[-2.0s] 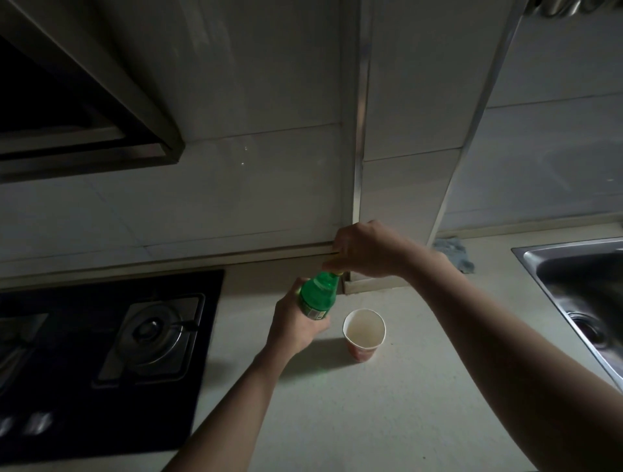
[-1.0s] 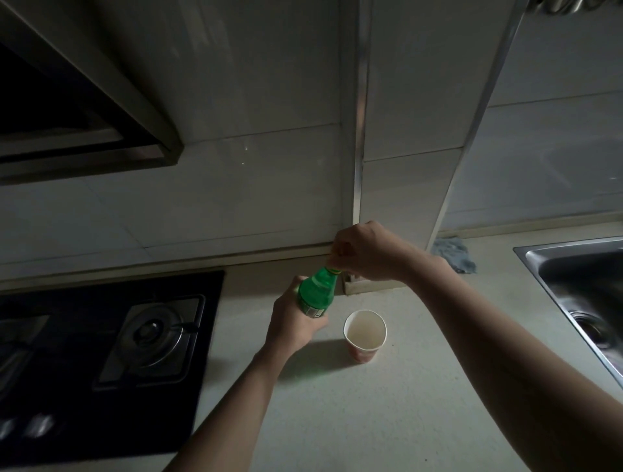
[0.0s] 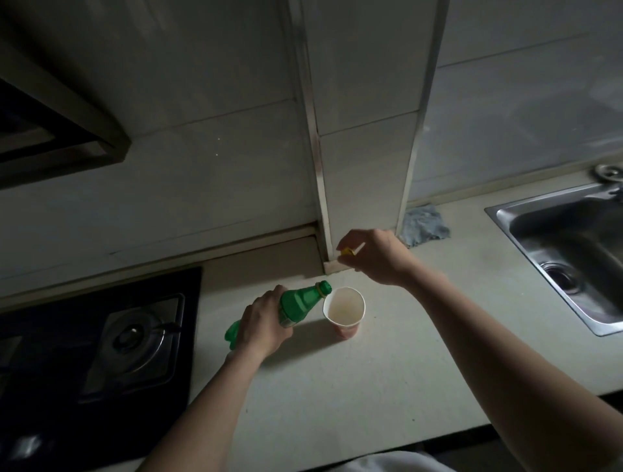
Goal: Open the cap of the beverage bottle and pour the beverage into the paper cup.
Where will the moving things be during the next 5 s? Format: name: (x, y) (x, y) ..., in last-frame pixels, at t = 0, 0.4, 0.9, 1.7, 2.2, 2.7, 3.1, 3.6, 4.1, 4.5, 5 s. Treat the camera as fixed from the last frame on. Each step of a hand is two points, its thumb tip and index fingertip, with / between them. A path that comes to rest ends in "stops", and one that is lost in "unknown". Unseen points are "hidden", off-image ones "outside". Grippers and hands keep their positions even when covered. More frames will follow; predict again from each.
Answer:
green plastic soda bottle: (275, 314) (272, 312) (270, 308) (269, 303) (270, 299) (268, 299) (263, 298) (254, 298) (253, 296) (254, 296) (257, 292)
left hand: (289, 325)/(286, 300) (285, 328)/(285, 297) (284, 325)/(284, 287) (282, 319)/(284, 284) (279, 315)/(285, 281) (277, 315)/(283, 279) (270, 315)/(278, 280) (261, 315)/(269, 278) (261, 312)/(269, 275) (259, 312)/(269, 275) (262, 309)/(273, 271)

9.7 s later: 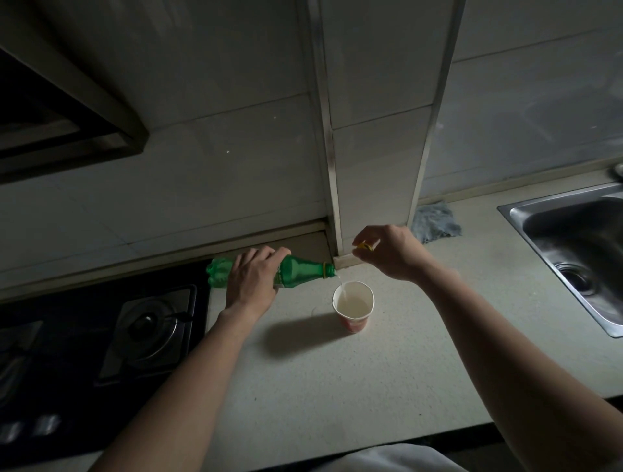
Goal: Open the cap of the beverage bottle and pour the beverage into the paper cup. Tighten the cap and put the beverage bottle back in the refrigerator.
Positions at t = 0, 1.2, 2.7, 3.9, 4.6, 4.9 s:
green plastic soda bottle: (269, 272) (269, 269) (267, 266) (298, 290) (282, 303) (289, 297)
yellow bottle cap: (364, 246) (365, 246) (365, 242) (327, 232) (314, 241) (312, 239)
left hand: (270, 288)/(286, 253) (268, 285)/(286, 250) (266, 284)/(285, 248) (319, 301)/(307, 275) (293, 324)/(304, 295) (303, 316)/(309, 287)
right hand: (355, 248)/(354, 241) (356, 249)/(354, 241) (357, 246)/(356, 240) (330, 240)/(322, 223) (320, 245)/(304, 231) (314, 239)/(303, 226)

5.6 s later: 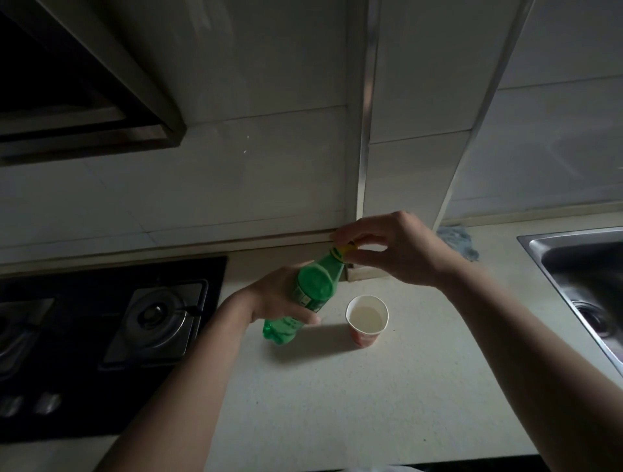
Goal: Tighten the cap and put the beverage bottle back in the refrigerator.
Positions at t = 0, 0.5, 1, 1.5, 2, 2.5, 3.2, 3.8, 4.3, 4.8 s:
green plastic soda bottle: (306, 297) (308, 295) (307, 298) (305, 296) (303, 291) (304, 292) (314, 291) (310, 292) (310, 281) (304, 283)
left hand: (319, 322)/(327, 289) (319, 319)/(326, 285) (318, 324)/(322, 290) (315, 318)/(318, 285) (315, 309)/(318, 275) (317, 313)/(318, 282) (326, 311)/(328, 273) (322, 312)/(327, 274) (322, 301)/(325, 264) (315, 306)/(320, 267)
right hand: (348, 255)/(333, 238) (349, 253)/(335, 234) (349, 259)/(335, 241) (342, 243)/(338, 234) (342, 241)/(341, 246) (340, 251)/(339, 245) (345, 238)/(366, 260) (342, 245)/(361, 257) (343, 237)/(363, 258) (344, 240)/(361, 268)

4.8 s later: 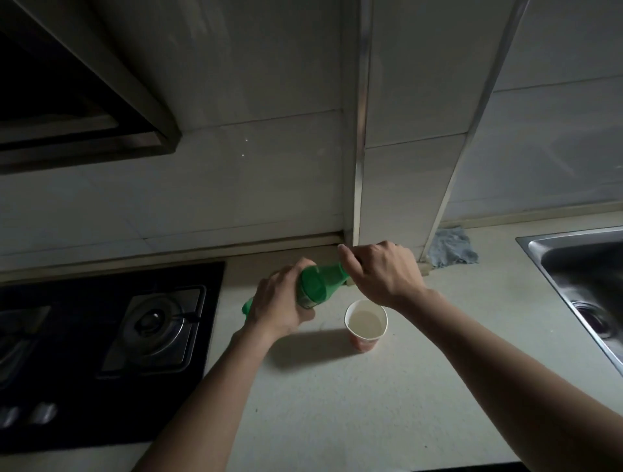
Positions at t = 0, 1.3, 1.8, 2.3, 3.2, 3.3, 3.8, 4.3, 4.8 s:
green plastic soda bottle: (301, 290) (292, 296) (246, 297) outside hidden hidden hidden hidden hidden
left hand: (313, 312)/(317, 274) (303, 318)/(307, 283) (264, 301)/(259, 271) unknown
right hand: (340, 246)/(358, 274) (318, 245)/(341, 272) (291, 237)/(319, 276) outside unknown

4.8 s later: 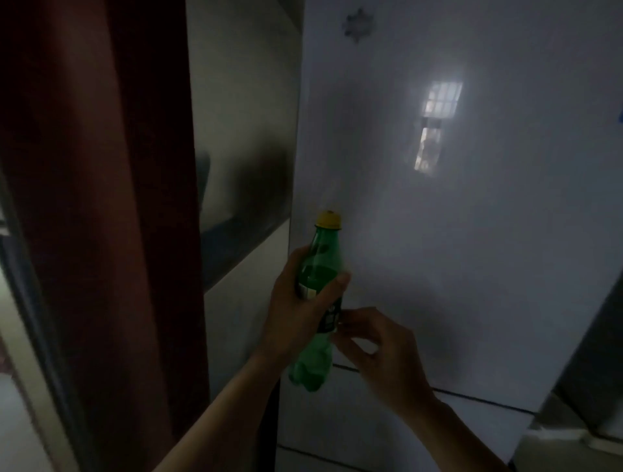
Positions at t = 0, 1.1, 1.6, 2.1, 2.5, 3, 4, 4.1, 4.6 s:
green plastic soda bottle: (318, 303) (264, 260) (253, 263) (170, 366) outside hidden outside outside (450, 353)
yellow bottle cap: (329, 220) (267, 190) (266, 171) (187, 181) (248, 331) hidden hidden outside (492, 229)
white upper refrigerator door: (448, 185) (395, 182) (423, 204) (468, 237) (531, 278) outside outside outside outside
left hand: (347, 274)/(331, 254) (289, 236)/(267, 216) (286, 228)/(268, 210) (232, 296)/(200, 274) outside/(259, 435) unknown
right hand: (334, 334)/(337, 317) (273, 231)/(264, 235) unknown

